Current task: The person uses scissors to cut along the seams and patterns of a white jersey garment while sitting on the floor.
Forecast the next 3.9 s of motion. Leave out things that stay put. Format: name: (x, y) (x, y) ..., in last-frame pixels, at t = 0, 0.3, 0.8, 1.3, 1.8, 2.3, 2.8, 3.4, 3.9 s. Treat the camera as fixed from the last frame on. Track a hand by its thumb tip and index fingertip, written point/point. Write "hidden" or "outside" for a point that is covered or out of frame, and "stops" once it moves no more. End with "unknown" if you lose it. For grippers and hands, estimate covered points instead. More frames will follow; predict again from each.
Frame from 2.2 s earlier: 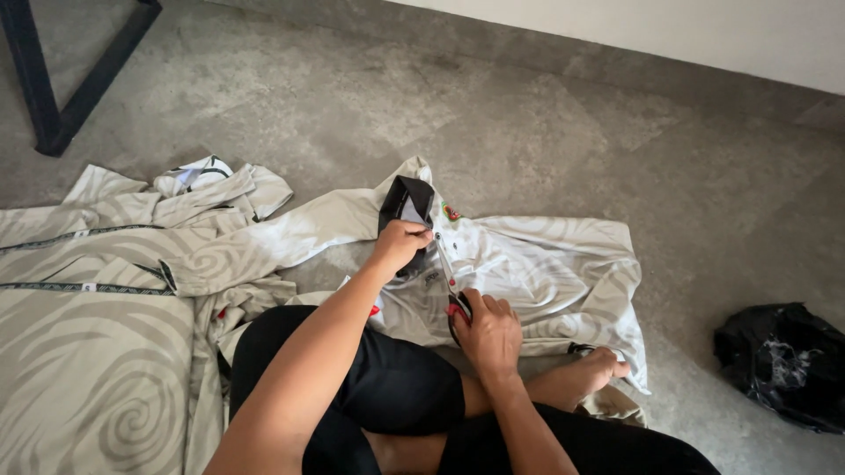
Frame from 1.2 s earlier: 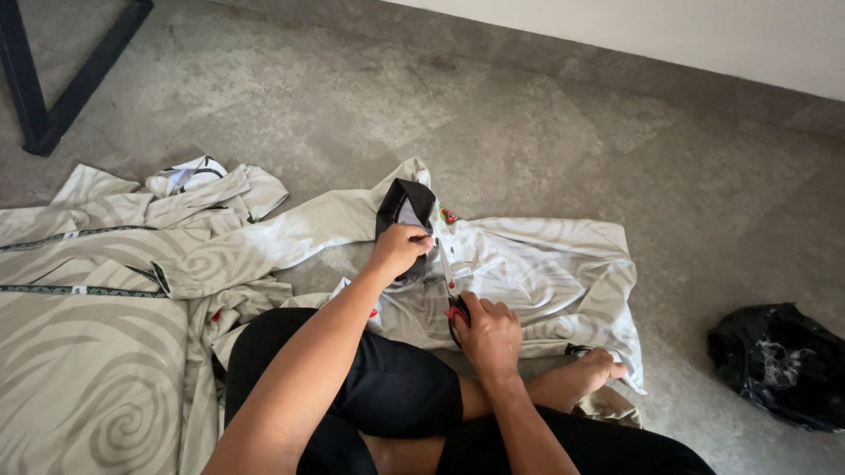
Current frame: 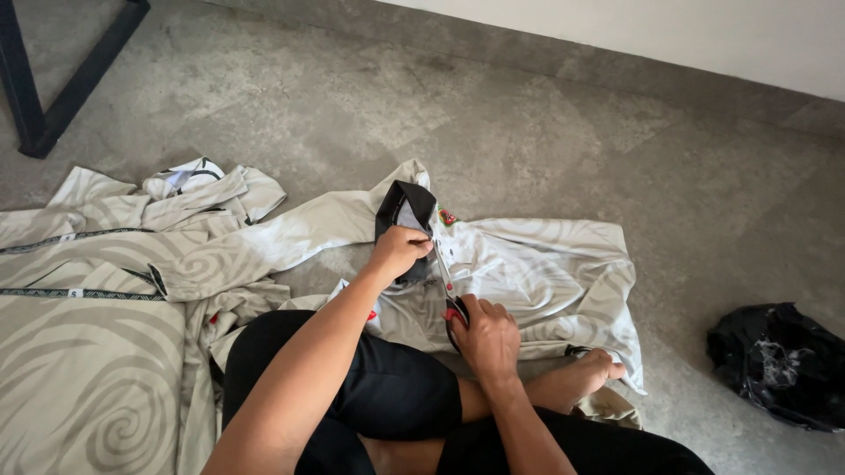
left hand: (433, 246)/(432, 240) (434, 244)/(432, 239) (434, 245)/(433, 239) (431, 242)/(429, 236) (426, 248)/(424, 240) (422, 250)/(420, 247) (421, 252)/(417, 249) (423, 254)/(416, 249) (424, 254)/(423, 241)

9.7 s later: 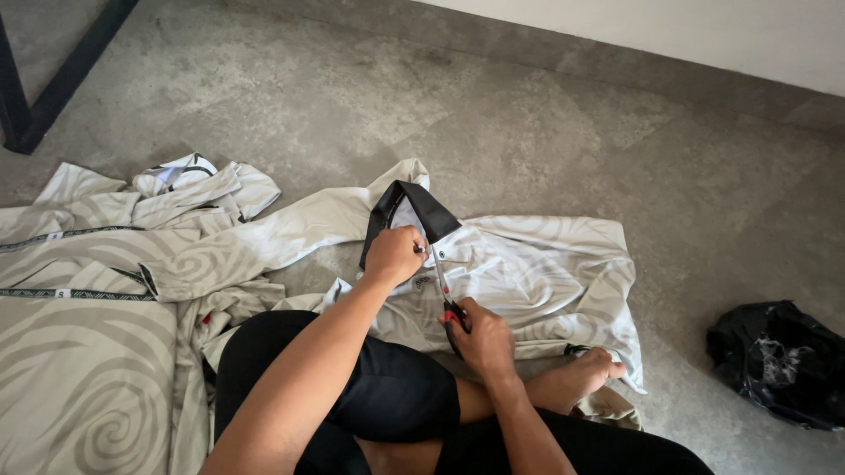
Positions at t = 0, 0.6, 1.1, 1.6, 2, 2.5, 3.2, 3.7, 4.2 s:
left hand: (425, 255)/(422, 249) (425, 254)/(423, 247) (420, 253)/(422, 248) (422, 255)/(422, 247) (429, 250)/(426, 245) (437, 270)/(437, 233) (438, 268)/(442, 242) (436, 256)/(434, 249) (434, 242)/(432, 239)

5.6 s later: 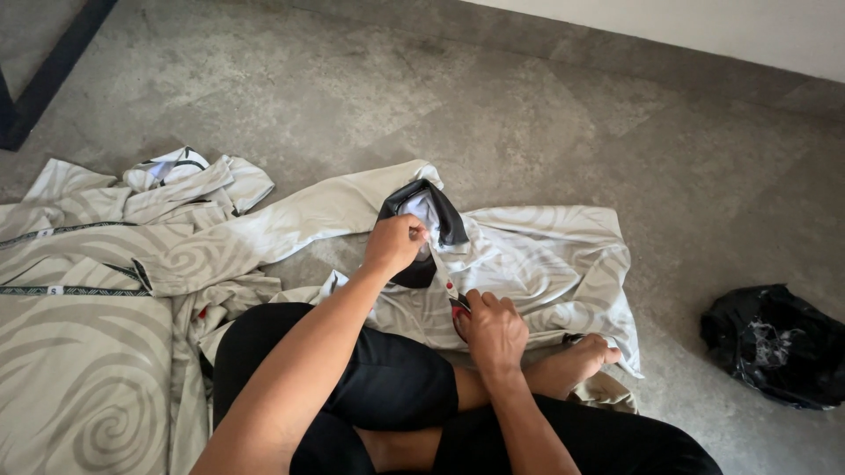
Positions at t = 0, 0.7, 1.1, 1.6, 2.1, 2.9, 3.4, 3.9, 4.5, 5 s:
red and black scissors: (450, 286) (451, 288) (482, 281) (629, 298) (841, 392) (810, 371) (643, 284) (477, 289) (445, 284) (415, 291)
left hand: (426, 236)/(425, 235) (423, 222)/(422, 227) (428, 220)/(424, 236) (492, 273)/(494, 269) (760, 324)/(746, 326) (758, 310)/(753, 307) (501, 252)/(508, 239) (368, 252)/(358, 231) (404, 256)/(392, 236) (393, 254)/(399, 248)
right hand: (463, 320)/(472, 307) (457, 318)/(469, 304) (478, 303)/(483, 296) (611, 292)/(601, 314) (837, 374)/(809, 362) (788, 344)/(783, 348) (602, 283)/(619, 275) (456, 308)/(473, 290) (442, 295)/(447, 270) (426, 294)/(422, 274)

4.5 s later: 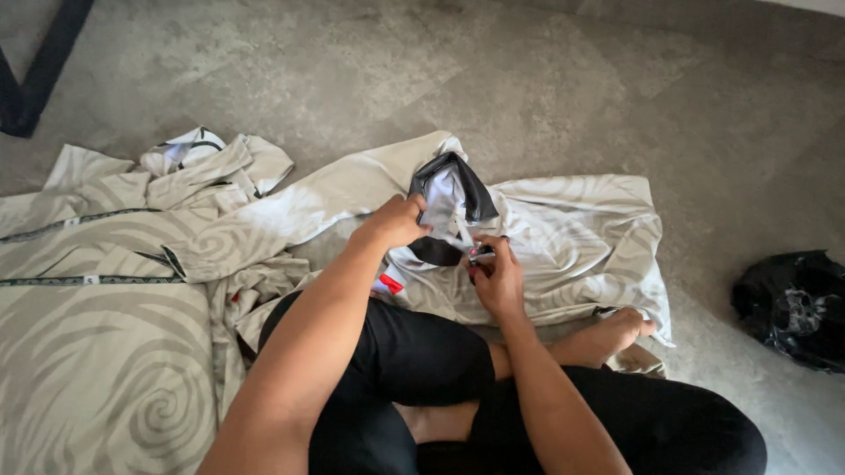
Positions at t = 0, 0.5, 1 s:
red and black scissors: (477, 257) (446, 264) (428, 287)
right hand: (473, 268)/(479, 243) (457, 268)/(453, 247) (457, 267)/(447, 268)

